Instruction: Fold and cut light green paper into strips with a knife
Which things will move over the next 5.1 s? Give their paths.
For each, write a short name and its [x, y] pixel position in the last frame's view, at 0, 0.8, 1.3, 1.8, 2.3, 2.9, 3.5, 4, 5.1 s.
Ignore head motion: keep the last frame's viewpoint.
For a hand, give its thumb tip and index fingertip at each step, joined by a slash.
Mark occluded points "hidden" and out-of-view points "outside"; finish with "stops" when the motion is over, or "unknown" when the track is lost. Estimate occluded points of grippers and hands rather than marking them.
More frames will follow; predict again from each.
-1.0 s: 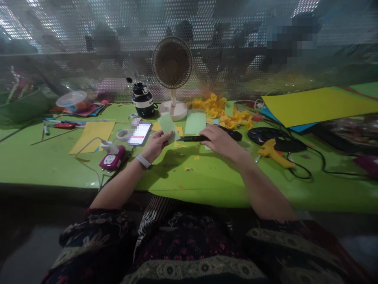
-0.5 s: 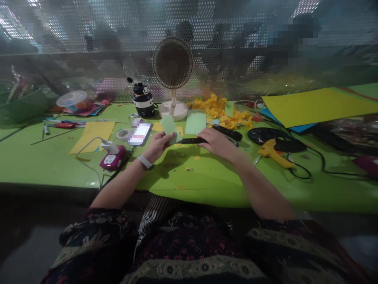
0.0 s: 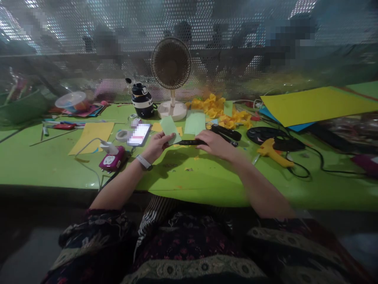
black utility knife: [190, 143] [183, 159] stops
light green paper piece: [169, 129] [172, 133] [175, 135] [177, 135] [184, 138] stops
light green paper strip: hidden [182, 134] [192, 138] [191, 148] stops
left hand: [175, 134]/[172, 134] [182, 142]/[178, 138] [180, 138]/[176, 139] [179, 136]/[176, 136] [179, 137]/[177, 137] [184, 142]/[180, 144] [184, 142]/[183, 143] stops
right hand: [196, 146]/[191, 144] [180, 149]/[185, 150] [188, 138]/[197, 143] [186, 144]/[179, 141] [187, 137]/[189, 140] [185, 137]/[190, 141] [185, 137]/[191, 141] [186, 136]/[192, 137] [185, 137]/[191, 141]

